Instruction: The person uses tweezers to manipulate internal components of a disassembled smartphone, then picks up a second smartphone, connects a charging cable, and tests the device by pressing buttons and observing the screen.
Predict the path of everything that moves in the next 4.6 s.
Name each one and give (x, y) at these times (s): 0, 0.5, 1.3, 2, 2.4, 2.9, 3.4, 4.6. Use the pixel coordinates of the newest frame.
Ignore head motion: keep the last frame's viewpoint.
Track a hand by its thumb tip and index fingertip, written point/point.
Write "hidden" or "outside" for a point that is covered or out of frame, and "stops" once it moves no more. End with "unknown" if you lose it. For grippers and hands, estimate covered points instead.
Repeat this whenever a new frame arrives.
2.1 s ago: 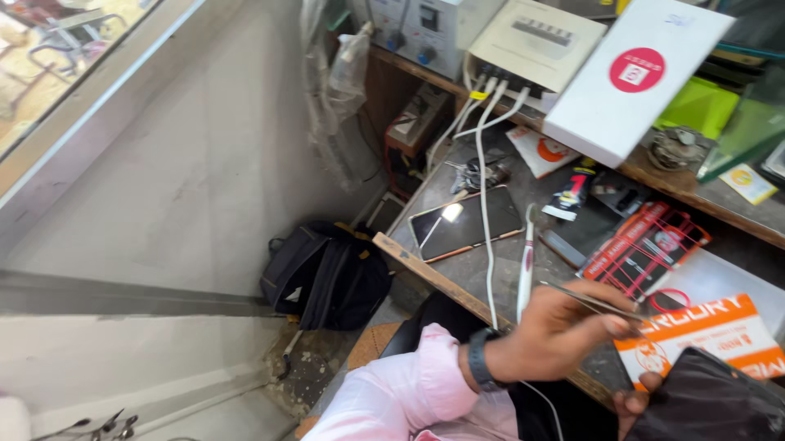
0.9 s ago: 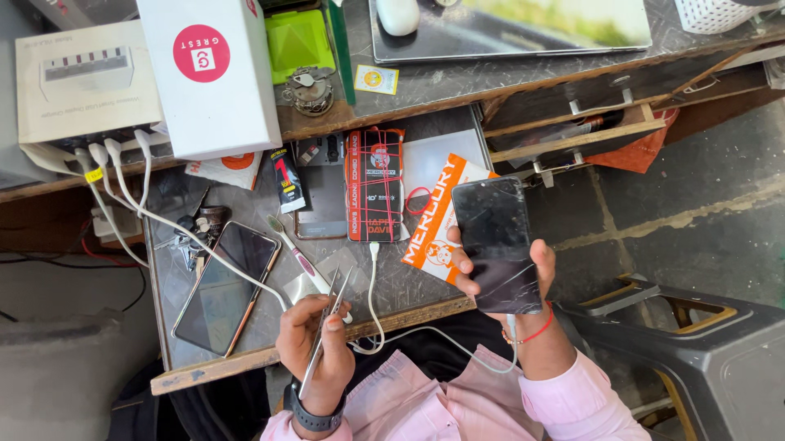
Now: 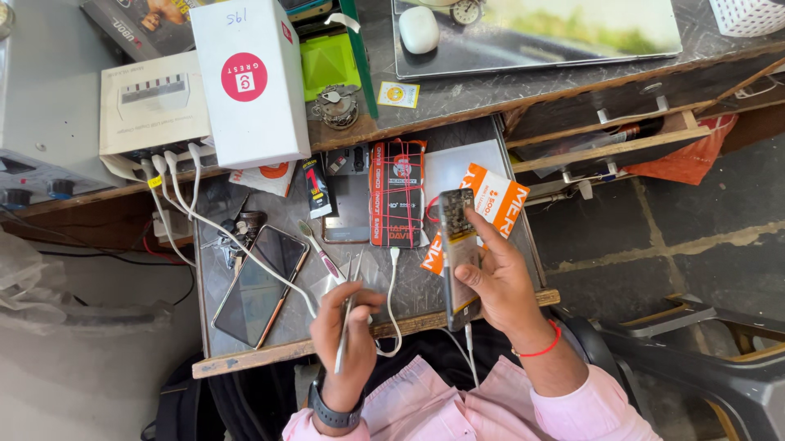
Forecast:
opened smartphone with cracked screen and exposed battery: (460, 257) (446, 259) (440, 263) (444, 269) (441, 257) (442, 260) (447, 262) (447, 268)
metal tweezers: (347, 315) (390, 311) (387, 321) (392, 325) (391, 320) (391, 320) (394, 314) (399, 325)
white charging cable: (466, 358) (453, 371) (451, 370) (455, 368) (448, 346) (451, 346) (448, 349) (434, 362)
left hand: (365, 301)/(359, 284) (427, 298)/(412, 294) (422, 309)/(407, 307) (424, 314)/(411, 314) (420, 312)/(406, 310) (425, 311)/(409, 309) (428, 313)/(414, 311) (429, 323)/(418, 318)
right hand: (460, 273)/(466, 211) (456, 270)/(488, 200) (479, 281)/(477, 221) (470, 284)/(475, 227) (471, 283)/(482, 228) (469, 281)/(482, 225) (462, 284)/(469, 247) (452, 288)/(450, 263)

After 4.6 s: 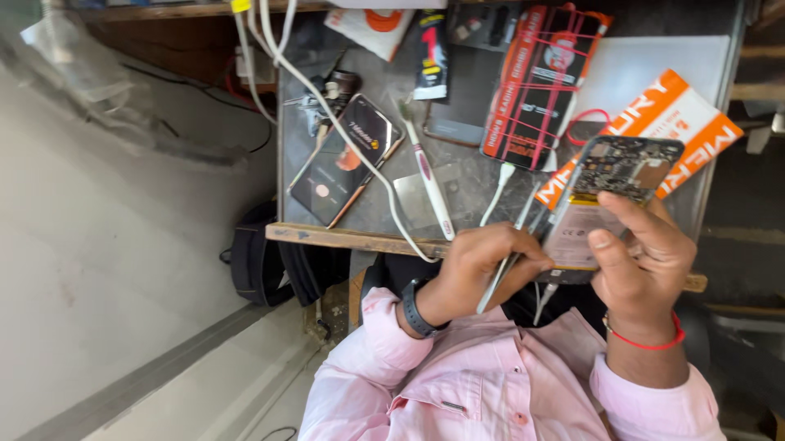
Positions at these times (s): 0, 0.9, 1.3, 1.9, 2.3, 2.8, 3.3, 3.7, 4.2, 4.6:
opened smartphone with cracked screen and exposed battery: (601, 208) (603, 213) (599, 213) (595, 217) (600, 222) (600, 232) (602, 240) (604, 242) (596, 234) (592, 234)
white charging cable: (540, 309) (551, 312) (557, 317) (558, 322) (551, 323) (547, 317) (545, 312) (546, 305) (547, 317) (545, 325)
right hand: (595, 235)/(608, 203) (596, 233)/(620, 188) (598, 234)/(621, 179) (593, 232)/(619, 173) (605, 237)/(688, 166) (601, 253)/(702, 185) (596, 262)/(702, 201) (596, 269)/(706, 215) (599, 252)/(690, 184) (611, 255)/(686, 176)

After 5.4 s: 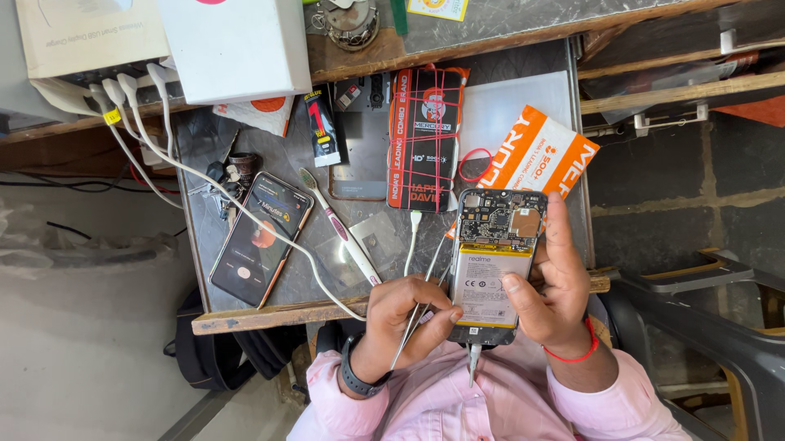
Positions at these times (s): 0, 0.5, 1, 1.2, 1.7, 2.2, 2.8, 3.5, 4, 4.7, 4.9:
opened smartphone with cracked screen and exposed battery: (493, 266) (491, 266) (490, 275) (494, 276) (496, 279) (490, 277) (482, 276) (486, 282) stops
metal tweezers: (417, 306) (402, 312) (387, 294) (382, 290) (385, 287) (384, 290) (379, 287) (388, 281) (390, 287) (371, 302) (370, 309)
white charging cable: (473, 366) (479, 368) (488, 373) (490, 374) (492, 376) (489, 375) (482, 373) (493, 373) stops
left hand: (458, 312)/(443, 305) (393, 336)/(388, 275) (401, 309)/(378, 270) (392, 306)/(378, 264) (397, 305)/(382, 263) (384, 309)/(389, 264) (382, 304)/(378, 258) (405, 285)/(391, 255) (412, 268)/(404, 262) (402, 298)/(396, 268) (401, 308)/(395, 274)
right hand: (513, 275)/(556, 195) (513, 274)/(550, 192) (512, 281)/(543, 197) (515, 281)/(547, 197) (517, 282)/(548, 197) (512, 285)/(543, 200) (504, 282)/(533, 198) (509, 288)/(532, 210) stops

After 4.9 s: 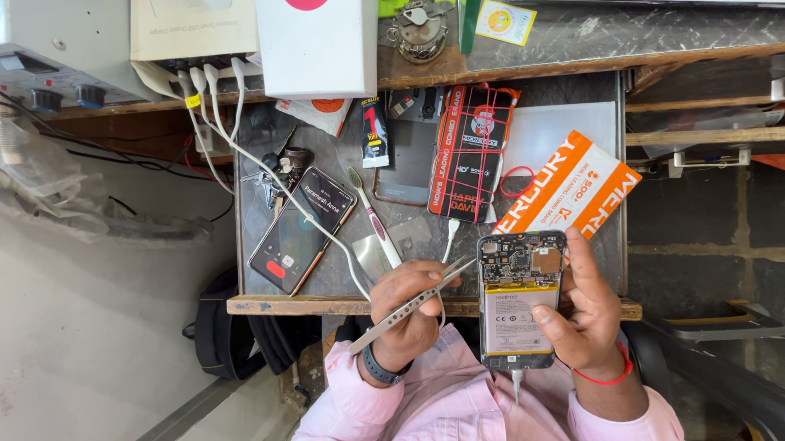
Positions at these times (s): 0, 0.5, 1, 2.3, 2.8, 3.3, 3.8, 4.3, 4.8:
opened smartphone with cracked screen and exposed battery: (520, 298) (509, 303) (511, 307) (506, 302) (529, 249) (523, 220) (524, 256) (511, 270) (534, 276)
metal tweezers: (411, 305) (407, 301) (409, 307) (393, 304) (388, 288) (380, 286) (400, 275) (392, 276) (419, 279)
white charging cable: (516, 388) (518, 390) (524, 395) (519, 391) (474, 307) (465, 287) (468, 325) (480, 355) (525, 383)
left hand: (441, 307)/(436, 275) (439, 297)/(436, 270) (439, 303)/(442, 275) (423, 298)/(427, 274) (402, 286)/(410, 261) (400, 276)/(402, 257) (422, 262)/(426, 244) (411, 271)/(413, 246) (444, 276)/(439, 257)
right hand: (541, 307)/(573, 229) (532, 312)/(552, 234) (533, 314)/(547, 236) (531, 309)/(546, 230) (538, 235)/(554, 165) (542, 214)/(564, 147) (546, 267)/(570, 189) (529, 273)/(552, 188) (555, 279)/(597, 199)

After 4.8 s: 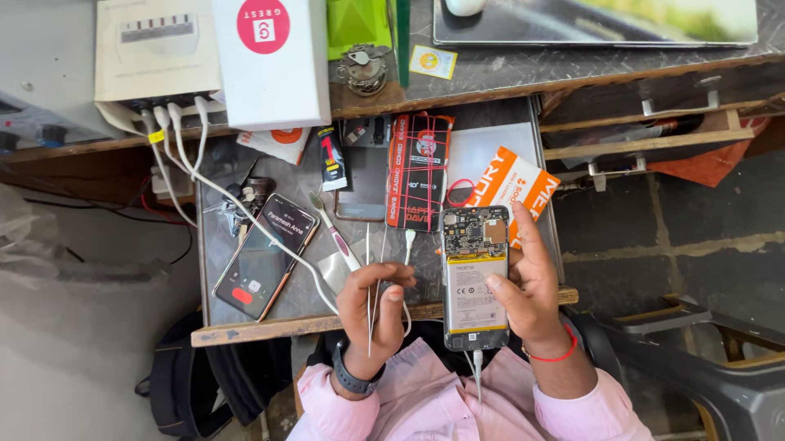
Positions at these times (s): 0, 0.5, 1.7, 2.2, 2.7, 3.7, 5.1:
opened smartphone with cracked screen and exposed battery: (476, 278) (469, 282) (498, 289) (573, 288) (569, 288) (475, 268) (499, 223)
metal tweezers: (373, 292) (373, 292) (380, 289) (385, 287) (377, 293) (413, 298) (426, 344)
white charging cable: (478, 377) (480, 379) (494, 379) (510, 393) (508, 399) (454, 376) (470, 362)
left hand: (395, 286)/(390, 270) (382, 307)/(394, 272) (394, 300)/(401, 267) (398, 298)/(406, 269) (393, 301)/(400, 271) (444, 293)/(438, 271) (447, 333)/(439, 314)
right hand: (493, 278)/(518, 205) (488, 283)/(511, 208) (522, 268)/(496, 219) (569, 246)/(531, 224) (555, 236)/(529, 229) (514, 244)/(495, 204) (523, 202)/(516, 168)

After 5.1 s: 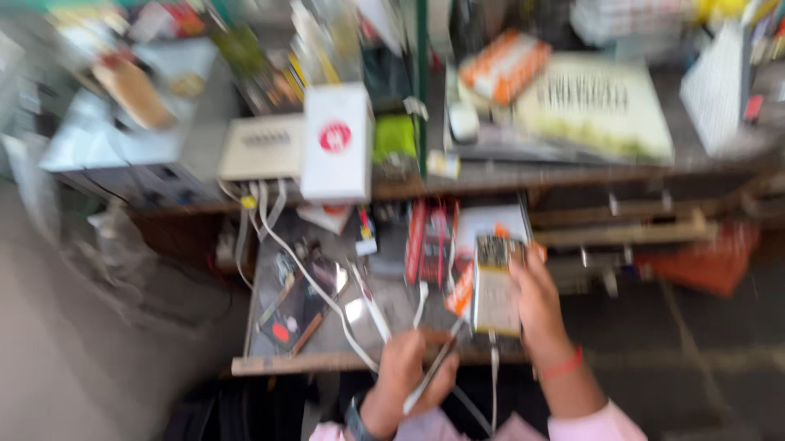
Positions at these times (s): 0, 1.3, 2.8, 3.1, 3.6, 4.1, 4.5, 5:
opened smartphone with cracked screen and exposed battery: (498, 285) (491, 294) (497, 296) (494, 298) (507, 281) (493, 278) (482, 250) (472, 258)
metal tweezers: (433, 369) (440, 370) (443, 373) (439, 374) (401, 293) (395, 277) (395, 291) (389, 278)
white charging cable: (478, 414) (478, 392) (484, 411) (483, 411) (469, 377) (456, 372) (463, 370) (480, 350)
left hand: (451, 362)/(444, 342) (453, 362)/(454, 347) (461, 366)/(462, 347) (456, 369)/(456, 351) (405, 292)/(405, 264) (397, 298)/(399, 276) (395, 301)/(393, 285) (393, 300)/(393, 285)
right hand: (515, 266)/(510, 243) (508, 275)/(505, 247) (518, 274)/(505, 246) (510, 280)/(500, 249) (524, 256)/(518, 231) (507, 254)/(501, 229) (489, 227)/(484, 213) (510, 205)/(514, 185)

